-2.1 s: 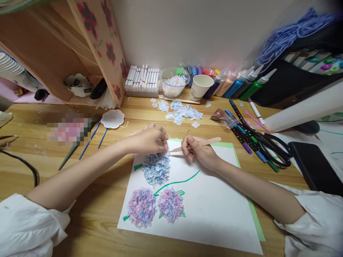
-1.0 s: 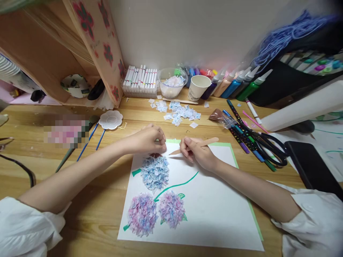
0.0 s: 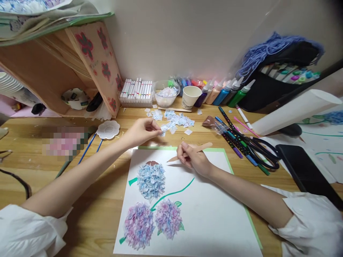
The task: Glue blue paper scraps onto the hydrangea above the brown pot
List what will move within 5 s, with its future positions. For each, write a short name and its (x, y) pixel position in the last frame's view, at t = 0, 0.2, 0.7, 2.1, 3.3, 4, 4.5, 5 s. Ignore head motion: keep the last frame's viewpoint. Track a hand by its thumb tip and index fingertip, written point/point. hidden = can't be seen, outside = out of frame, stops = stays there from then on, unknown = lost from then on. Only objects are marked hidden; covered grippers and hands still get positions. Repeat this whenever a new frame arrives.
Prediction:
pointed wooden craft stick: (190, 152) (191, 153) (179, 153) (194, 144) (182, 147) (171, 155) stops
blue paper scrap: (162, 133) (158, 156) (158, 162) hidden hidden hidden hidden hidden
blue paper scrap: hidden hidden hidden (163, 129) (149, 162) (151, 166) stops
left hand: (165, 134)/(159, 134) (158, 154)/(156, 150) (158, 164)/(158, 159) (160, 141)/(159, 143) (151, 163)/(148, 156) (154, 168)/(150, 160) (150, 164)/(150, 159) (150, 165)/(151, 158)
right hand: (181, 142)/(183, 163) (182, 142)/(184, 163) (167, 146)/(171, 164) (185, 133)/(188, 154) (175, 136)/(177, 156) (158, 146)/(168, 167) (157, 150)/(166, 168) (158, 150)/(166, 169)

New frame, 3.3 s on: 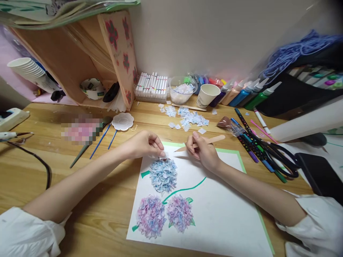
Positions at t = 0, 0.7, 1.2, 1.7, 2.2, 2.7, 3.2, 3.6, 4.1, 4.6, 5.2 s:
pointed wooden craft stick: (200, 144) (188, 150) (187, 152) (187, 152) (185, 155) (201, 151) (200, 153) (195, 150) (177, 147) (177, 145) (175, 144)
blue paper scrap: (171, 125) (171, 125) (171, 125) (171, 125) (171, 125) (171, 125) (172, 126) (158, 152) (158, 157) (159, 158) hidden
left hand: (166, 156)/(161, 150) (166, 162)/(162, 154) (163, 158)/(163, 153) (163, 159)/(164, 152) (164, 157)/(165, 151) (165, 148)/(164, 146) (172, 123)/(168, 125) (157, 148)/(155, 149) (157, 154)/(157, 156) (158, 154)/(159, 157) (159, 152)/(158, 157)
right hand: (194, 132)/(192, 153) (177, 140)/(183, 162) (175, 144)/(181, 163) (176, 144)/(181, 164) (172, 148)/(180, 165) (187, 141)/(190, 162) (191, 142)/(191, 162) (186, 139)/(186, 161) (166, 140)/(173, 159) (165, 137)/(174, 159) (160, 139)/(173, 156)

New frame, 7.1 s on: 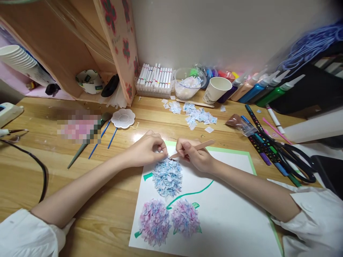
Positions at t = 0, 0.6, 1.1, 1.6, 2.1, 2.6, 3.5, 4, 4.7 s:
pointed wooden craft stick: (192, 150) (190, 153) (221, 149) (220, 142) (222, 142) (205, 146) (196, 158) (218, 144) (218, 144)
blue paper scrap: hidden hidden hidden hidden (175, 115) (172, 159) (171, 161) hidden hidden
left hand: (166, 154)/(165, 156) (168, 151)/(165, 156) (171, 144)/(168, 149) (188, 116)/(184, 119) (177, 116)/(173, 117) (170, 160)/(172, 152) (168, 155)/(169, 154) (179, 121)/(176, 123) (181, 120)/(178, 120)
right hand: (183, 142)/(184, 157) (174, 149)/(181, 162) (220, 133)/(210, 155) (220, 125)/(212, 146) (222, 125)/(213, 146) (202, 130)/(198, 151) (181, 152)/(186, 166) (213, 130)/(209, 150) (215, 128)/(209, 149)

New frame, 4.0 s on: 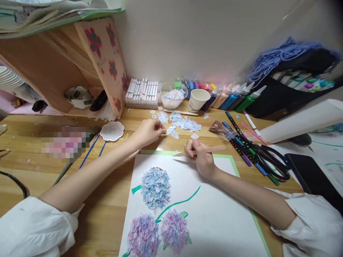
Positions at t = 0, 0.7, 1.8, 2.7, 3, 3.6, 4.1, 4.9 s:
pointed wooden craft stick: (199, 151) (199, 151) (200, 151) (185, 165) (186, 166) (196, 154) (196, 151) (191, 157)
blue paper scrap: hidden (168, 131) (161, 148) (159, 167) (160, 170) hidden hidden hidden
left hand: (166, 131)/(164, 133) (167, 129)/(165, 129) (159, 150)/(159, 141) (152, 164)/(157, 161) (146, 162)/(151, 163) (150, 157)/(151, 156) (153, 141)/(152, 143) (162, 166)/(161, 166)
right hand: (194, 138)/(193, 157) (195, 137)/(193, 156) (196, 138)/(193, 157) (173, 162)/(178, 174) (173, 164)/(179, 175) (185, 143)/(188, 161) (190, 139)/(190, 157) (181, 148)/(184, 164)

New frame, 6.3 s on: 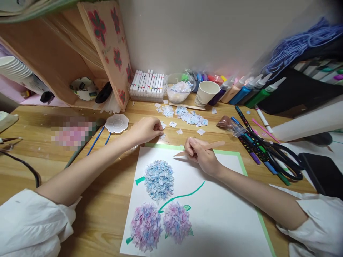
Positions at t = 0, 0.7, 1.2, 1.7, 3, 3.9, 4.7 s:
pointed wooden craft stick: (199, 149) (185, 146) (186, 145) (185, 148) (210, 154) (247, 207) (222, 181)
white sheet with hydrangea artwork: (195, 205) (195, 205) (195, 205) (195, 205) (193, 198) (169, 196) (163, 197)
blue paper scrap: (162, 136) (159, 159) (162, 161) (161, 160) hidden hidden hidden
left hand: (164, 132)/(160, 132) (158, 155)/(157, 158) (162, 159)/(160, 163) (159, 158)/(158, 160) (150, 158)/(147, 152) (129, 158)/(136, 152) (145, 127)/(144, 129)
right hand: (189, 138)/(192, 156) (177, 134)/(180, 152) (181, 130)/(185, 149) (175, 137)/(179, 155) (194, 152)/(192, 155) (222, 198)/(231, 197) (202, 176)/(213, 178)

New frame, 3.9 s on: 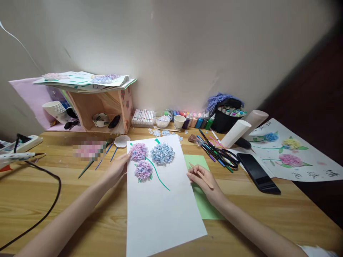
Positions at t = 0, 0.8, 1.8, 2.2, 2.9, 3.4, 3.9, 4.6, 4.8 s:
pointed wooden craft stick: (202, 176) (191, 169) (196, 154) (189, 157) (187, 157) (184, 155) (188, 151) (188, 148) (188, 148)
white sheet with hydrangea artwork: (161, 187) (156, 195) stops
left hand: (137, 153)/(140, 153) (144, 140)/(143, 143) (170, 156)/(170, 152) (170, 158)/(171, 155) (165, 145)/(164, 144) (154, 137)/(153, 138) (156, 141)/(153, 141) (158, 140)/(157, 139) (161, 139)/(159, 139)
right hand: (188, 173)/(196, 175) (180, 168)/(187, 169) (193, 147)/(188, 152) (184, 150)/(182, 160) (178, 150)/(179, 160) (176, 148)/(178, 159) (185, 143)/(182, 154) (180, 142)/(179, 144) (181, 141)/(179, 144)

